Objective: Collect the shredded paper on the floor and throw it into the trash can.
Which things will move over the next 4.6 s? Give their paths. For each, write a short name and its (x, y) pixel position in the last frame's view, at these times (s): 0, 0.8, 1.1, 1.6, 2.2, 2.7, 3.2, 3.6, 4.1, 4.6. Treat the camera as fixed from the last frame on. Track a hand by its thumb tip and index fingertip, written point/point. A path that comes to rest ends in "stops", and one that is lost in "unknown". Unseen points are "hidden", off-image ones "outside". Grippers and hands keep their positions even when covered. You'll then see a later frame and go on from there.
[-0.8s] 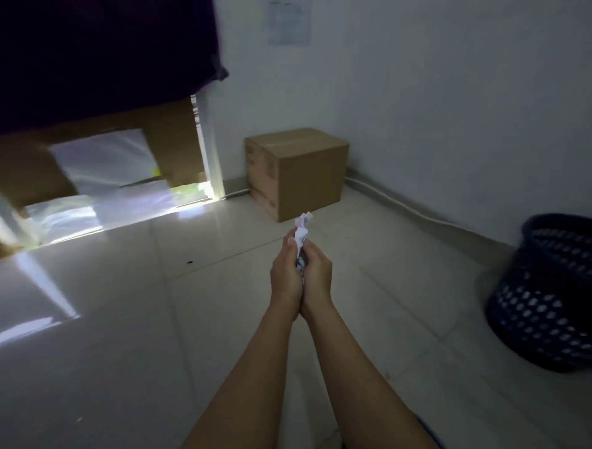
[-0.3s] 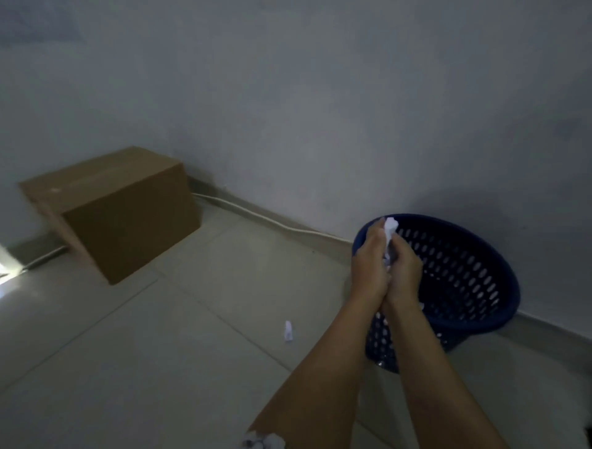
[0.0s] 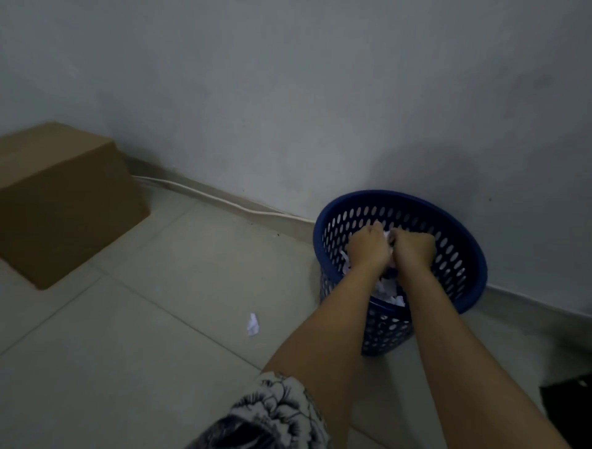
large bunch of white paper scraps: (389, 252) (361, 278) stops
single white paper scrap: (253, 324) (253, 324) (248, 327) (310, 225) hidden hidden hidden hidden hidden hidden
left hand: (374, 225)/(386, 240) (235, 265)/(235, 268) (199, 355)/(199, 363) (221, 347)/(221, 346) (66, 446)/(69, 424) outside unknown
right hand: (393, 235)/(391, 243) (276, 279)/(274, 275) (242, 345)/(235, 353) (297, 244)/(302, 228) (186, 348)/(195, 328) outside unknown

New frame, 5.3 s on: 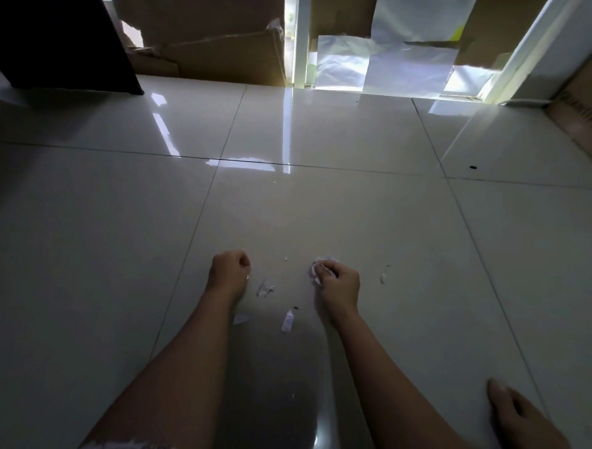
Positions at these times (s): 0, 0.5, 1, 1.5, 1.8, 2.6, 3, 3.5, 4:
bunch of torn white paper: (322, 269) (323, 267) (327, 272) (363, 271) (470, 251) hidden hidden hidden hidden
small bunch of white paper bits: (288, 321) (288, 321) (292, 318) (316, 297) (436, 261) outside hidden hidden hidden
left hand: (241, 270)/(247, 271) (256, 312)/(238, 307) (294, 322)/(289, 320) (319, 299)/(315, 300) (442, 257)/(450, 261) outside unknown
right hand: (318, 267)/(313, 266) (318, 264)/(314, 263) (325, 270)/(322, 268) (360, 268)/(356, 267) (468, 250)/(461, 244) outside unknown

